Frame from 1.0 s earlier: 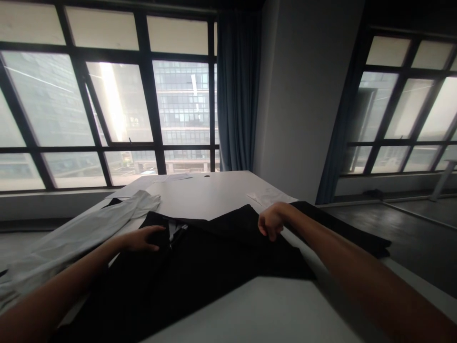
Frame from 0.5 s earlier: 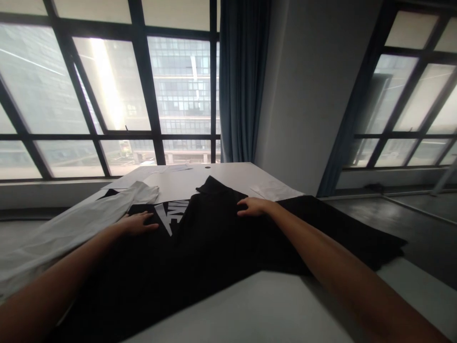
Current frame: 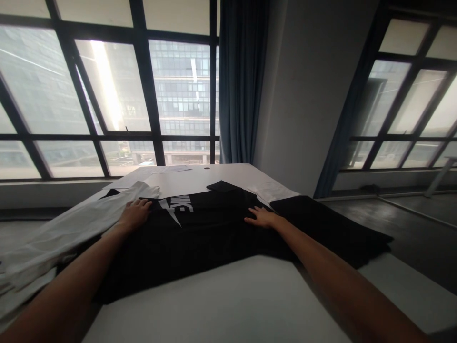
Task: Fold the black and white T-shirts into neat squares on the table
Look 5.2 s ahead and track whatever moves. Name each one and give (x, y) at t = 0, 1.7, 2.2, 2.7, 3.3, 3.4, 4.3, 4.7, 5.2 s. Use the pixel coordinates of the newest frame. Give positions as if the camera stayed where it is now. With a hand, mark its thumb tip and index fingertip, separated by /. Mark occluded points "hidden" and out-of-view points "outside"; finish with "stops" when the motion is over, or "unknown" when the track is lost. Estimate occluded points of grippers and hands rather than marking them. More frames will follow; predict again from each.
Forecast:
black Nike T-shirt: (204, 232) (202, 238) (204, 231) (200, 225) (199, 230) (201, 233) (203, 248) (205, 266) (200, 272)
left hand: (154, 211)/(153, 204) (100, 275)/(105, 264) (126, 244)/(127, 234) unknown
right hand: (243, 221)/(249, 209) (293, 245)/(286, 240) (267, 218)/(273, 220) (263, 201)/(261, 191) (266, 236)/(269, 226) (272, 239)/(274, 231) (251, 238)/(254, 229) (238, 207)/(236, 204) (235, 205)/(227, 200)

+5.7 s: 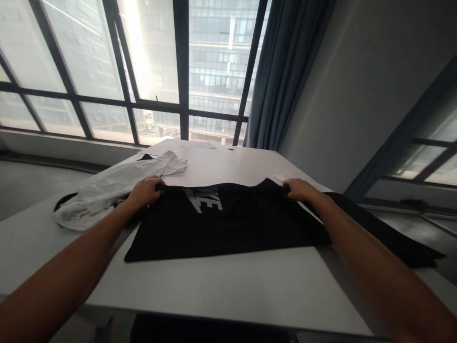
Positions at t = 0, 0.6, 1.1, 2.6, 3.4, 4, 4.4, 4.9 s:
black Nike T-shirt: (225, 221) (229, 225) (231, 225) (226, 198) (229, 200) (223, 202) stops
left hand: (163, 191)/(165, 187) (165, 194)/(162, 193) (172, 199)/(169, 202) unknown
right hand: (286, 193)/(281, 189) (300, 206)/(293, 205) (303, 230)/(300, 220) (299, 212)/(300, 203) (299, 208)/(299, 206) (273, 216)/(267, 209) (279, 205)/(273, 204) (283, 213)/(279, 211)

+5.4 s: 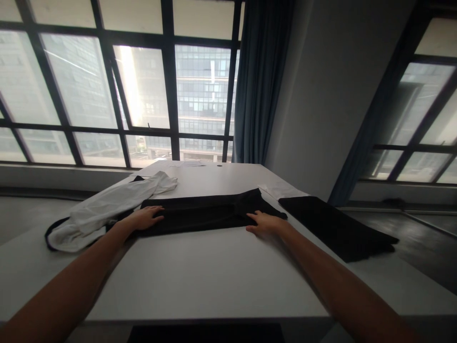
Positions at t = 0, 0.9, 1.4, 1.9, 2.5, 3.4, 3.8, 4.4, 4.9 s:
black Nike T-shirt: (207, 212) (203, 206) (218, 207) (228, 209) (224, 210) (225, 211) (224, 216) stops
left hand: (164, 217)/(164, 209) (170, 221)/(170, 215) (195, 243)/(198, 235) (214, 235)/(217, 226) (211, 246)/(217, 227) (198, 234)/(203, 232) (198, 234)/(199, 235) (200, 220)/(199, 210) (209, 234)/(210, 220)
right hand: (246, 227)/(248, 213) (206, 211)/(212, 205) (232, 212)/(227, 206) (239, 221)/(235, 210) (233, 238)/(228, 222) (262, 232)/(251, 228) (257, 234)/(253, 234) (243, 216)/(244, 210) (244, 218)/(243, 210)

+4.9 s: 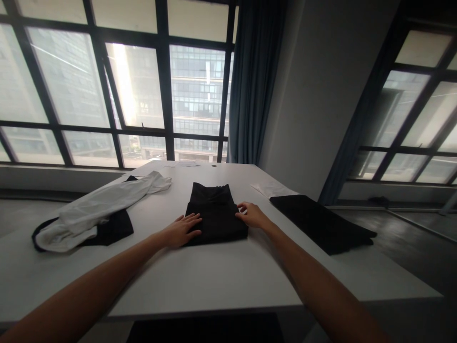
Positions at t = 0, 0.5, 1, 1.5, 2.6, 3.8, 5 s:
black Nike T-shirt: (214, 215) (202, 207) (203, 209) (206, 212) (210, 214) (211, 219) (214, 215)
left hand: (201, 232)/(203, 219) (195, 221)/(193, 212) (195, 229)/(195, 216) (198, 238)/(200, 220) (210, 238)/(211, 221) (183, 232)/(187, 230) (190, 214)/(191, 203)
right hand: (236, 216)/(236, 208) (230, 210)/(232, 204) (235, 224)/(232, 214) (218, 227)/(219, 216) (210, 229)/(214, 215) (244, 229)/(236, 225) (237, 211)/(232, 199)

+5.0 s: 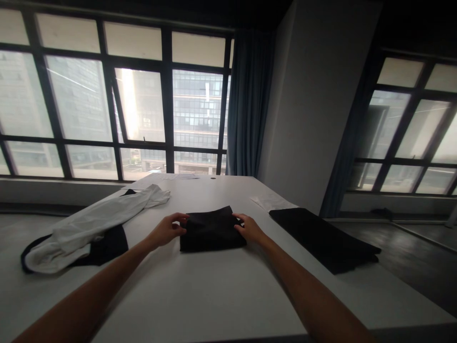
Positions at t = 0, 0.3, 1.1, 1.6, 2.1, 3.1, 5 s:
black Nike T-shirt: (212, 231) (210, 240) (202, 242) (202, 240) (203, 236) (203, 237) (267, 186)
left hand: (187, 231)/(188, 219) (188, 227)/(188, 226) (198, 248)/(200, 232) (190, 234)/(188, 223) (211, 263)/(214, 241) (209, 269)/(217, 247) (192, 247)/(194, 232)
right hand: (235, 226)/(230, 214) (236, 229)/(229, 217) (215, 241)/(218, 228) (210, 239)/(209, 227) (209, 244)/(209, 231) (223, 230)/(231, 222) (277, 184)/(281, 178)

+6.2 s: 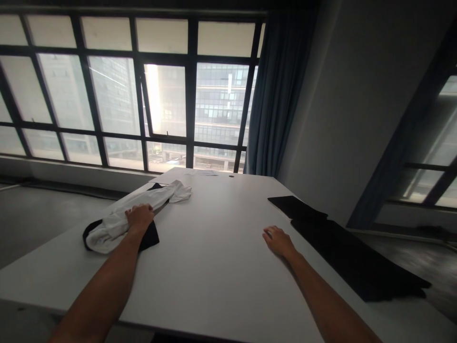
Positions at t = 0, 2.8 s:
white T-shirt: (136, 210) (211, 232)
left hand: (154, 209)/(153, 209) (178, 226)/(176, 214)

